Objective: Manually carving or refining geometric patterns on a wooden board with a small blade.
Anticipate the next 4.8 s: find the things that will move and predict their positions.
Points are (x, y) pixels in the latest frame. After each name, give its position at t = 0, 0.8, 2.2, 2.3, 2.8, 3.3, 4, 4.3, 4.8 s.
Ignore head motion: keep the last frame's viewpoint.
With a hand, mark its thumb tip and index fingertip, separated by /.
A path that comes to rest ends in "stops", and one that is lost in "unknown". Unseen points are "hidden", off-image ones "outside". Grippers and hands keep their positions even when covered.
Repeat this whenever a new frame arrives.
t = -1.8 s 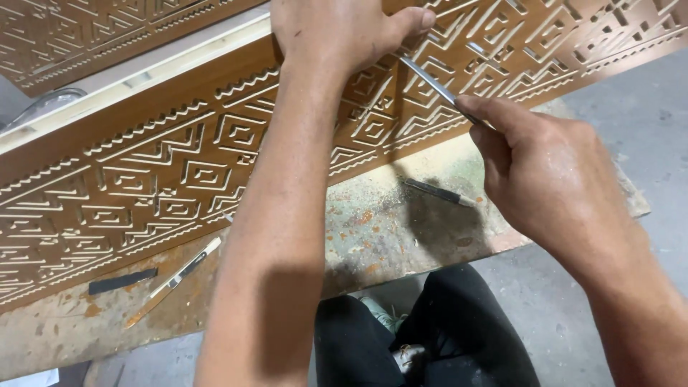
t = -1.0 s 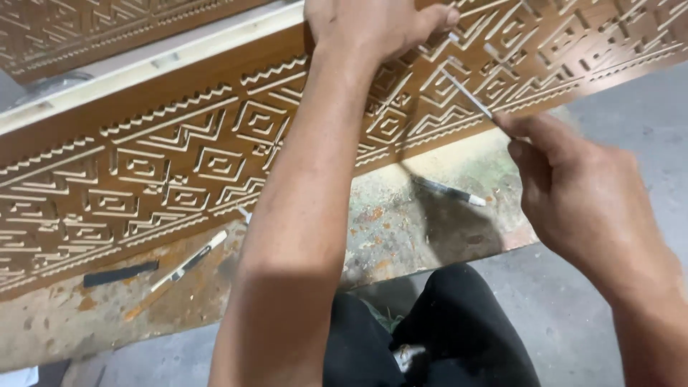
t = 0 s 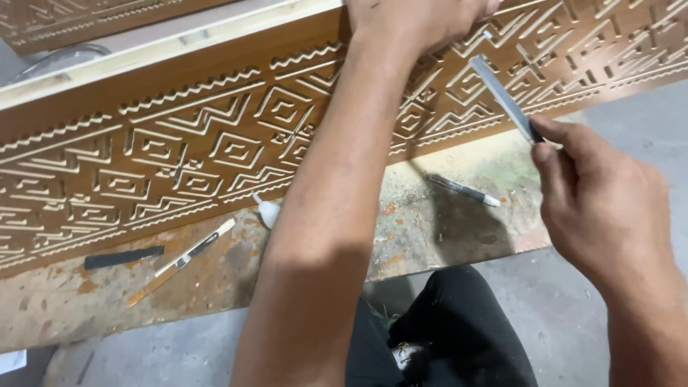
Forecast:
flat metal file with dark handle: (514, 110) (491, 82) (481, 73) (471, 73) (481, 78) (502, 91) (486, 56) stops
right hand: (538, 146)/(537, 127) (543, 141)/(508, 99) (530, 116)/(498, 80) (522, 104)/(495, 66) (515, 119)/(509, 94) (540, 141)/(530, 103) (516, 89)/(501, 70) (500, 92)/(492, 73) (499, 84)/(500, 79)

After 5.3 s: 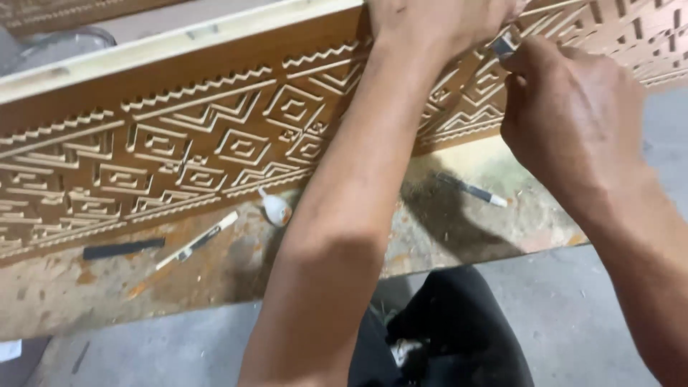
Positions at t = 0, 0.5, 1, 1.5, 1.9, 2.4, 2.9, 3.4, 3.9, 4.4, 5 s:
flat metal file with dark handle: (505, 49) (501, 60) (492, 94) (485, 82) (480, 61) (576, 113) (527, 207) (531, 115) (529, 115) (567, 96) (533, 60)
left hand: (506, 17)/(467, 9) (499, 27)/(455, 18) (491, 26)/(452, 22) (498, 23)/(455, 28) (497, 22)/(456, 18) (501, 24)/(451, 13) unknown
right hand: (522, 89)/(525, 88) (522, 93)/(525, 87) (501, 115)/(501, 106) (508, 99)/(506, 96) (511, 91)/(519, 94) (602, 155)/(595, 145) (537, 239)/(538, 216) (547, 152)/(542, 124) (553, 152)/(556, 147) (594, 143)/(592, 114) (578, 105)/(553, 78)

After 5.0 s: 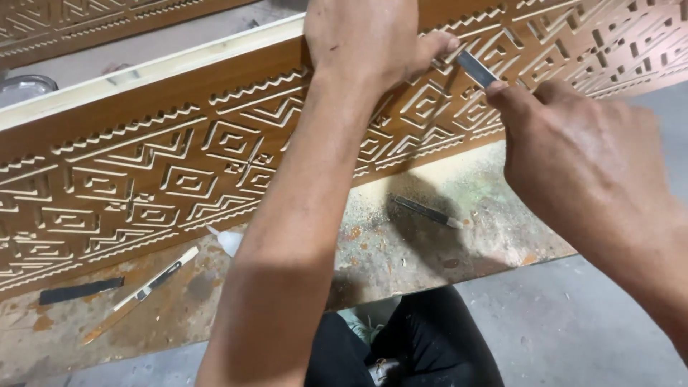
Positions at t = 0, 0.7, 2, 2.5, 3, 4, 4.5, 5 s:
flat metal file with dark handle: (480, 74) (456, 73) (484, 41) (488, 43) (474, 70) (468, 54) (479, 62) (469, 46)
left hand: (455, 44)/(396, 29) (451, 29)/(404, 21) (445, 39)/(405, 17) (424, 41)/(390, 24) (438, 36)/(396, 42) (442, 36)/(406, 27) (446, 28)/(402, 31) (443, 38)/(400, 20)
right hand: (526, 119)/(504, 91) (476, 107)/(479, 92) (526, 72)/(510, 61) (512, 66)/(488, 50) (505, 96)/(496, 96) (512, 87)/(492, 69) (543, 86)/(527, 80) (501, 79)/(505, 70)

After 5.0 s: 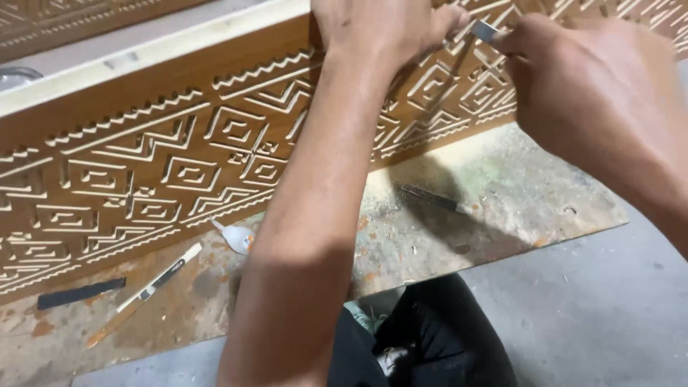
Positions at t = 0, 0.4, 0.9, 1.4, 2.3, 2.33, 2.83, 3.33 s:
flat metal file with dark handle: (488, 33) (479, 47) (488, 41) (540, 101) (501, 65) (498, 64) (485, 59) (512, 64)
left hand: (460, 26)/(415, 9) (464, 17)/(417, 10) (467, 19)/(415, 7) (447, 34)/outside (458, 42)/outside (459, 41)/outside (465, 19)/outside (463, 18)/(425, 13)
right hand: (522, 67)/(524, 57) (517, 72)/(516, 58) (501, 67)/(503, 57) (567, 149)/(570, 120) (540, 99)/(532, 93) (539, 95)/(529, 90) (520, 94)/(517, 98) (554, 107)/(544, 79)

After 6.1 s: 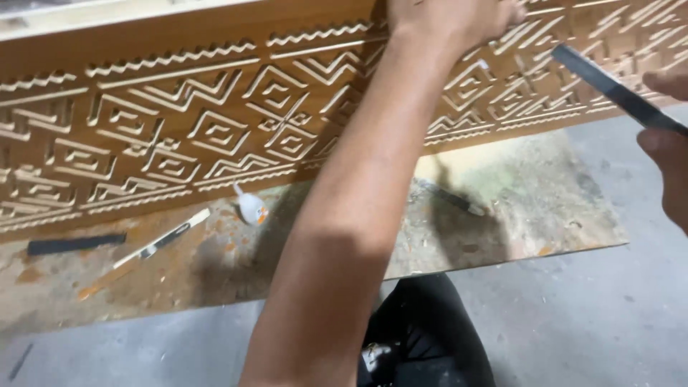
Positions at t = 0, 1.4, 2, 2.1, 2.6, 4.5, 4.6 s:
flat metal file with dark handle: (617, 91) (554, 88) (561, 77) (543, 81) (529, 64) (515, 61) (525, 74)
left hand: (523, 7)/(478, 6) (518, 24)/(473, 11) (521, 25)/(470, 16) (521, 31)/(467, 14) (515, 30)/(463, 19) unknown
right hand: (541, 92)/(528, 76) (596, 121)/(583, 107) (603, 107)/(589, 93) (589, 108)/(570, 93) (582, 95)/(555, 76) (559, 105)/(538, 73) (561, 120)/(538, 86)

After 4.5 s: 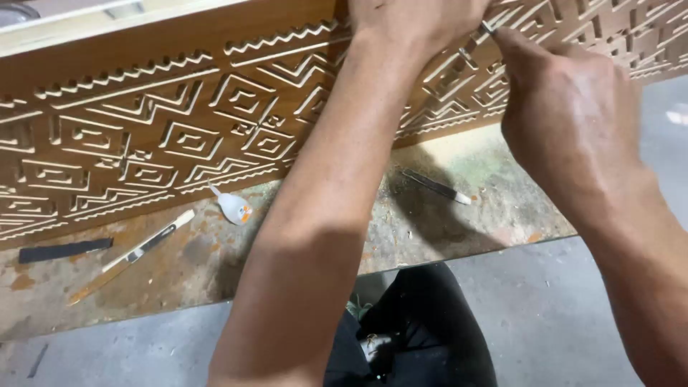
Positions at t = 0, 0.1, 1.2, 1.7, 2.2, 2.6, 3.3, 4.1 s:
flat metal file with dark handle: (490, 30) (498, 41) (503, 26) (517, 27) (499, 25) (510, 53) (489, 34) (514, 45)
right hand: (533, 72)/(513, 42) (532, 86)/(511, 54) (533, 66)/(513, 38) (558, 88)/(531, 53) (533, 74)/(511, 41) (549, 97)/(533, 65) (530, 70)/(499, 42) (546, 85)/(535, 57)

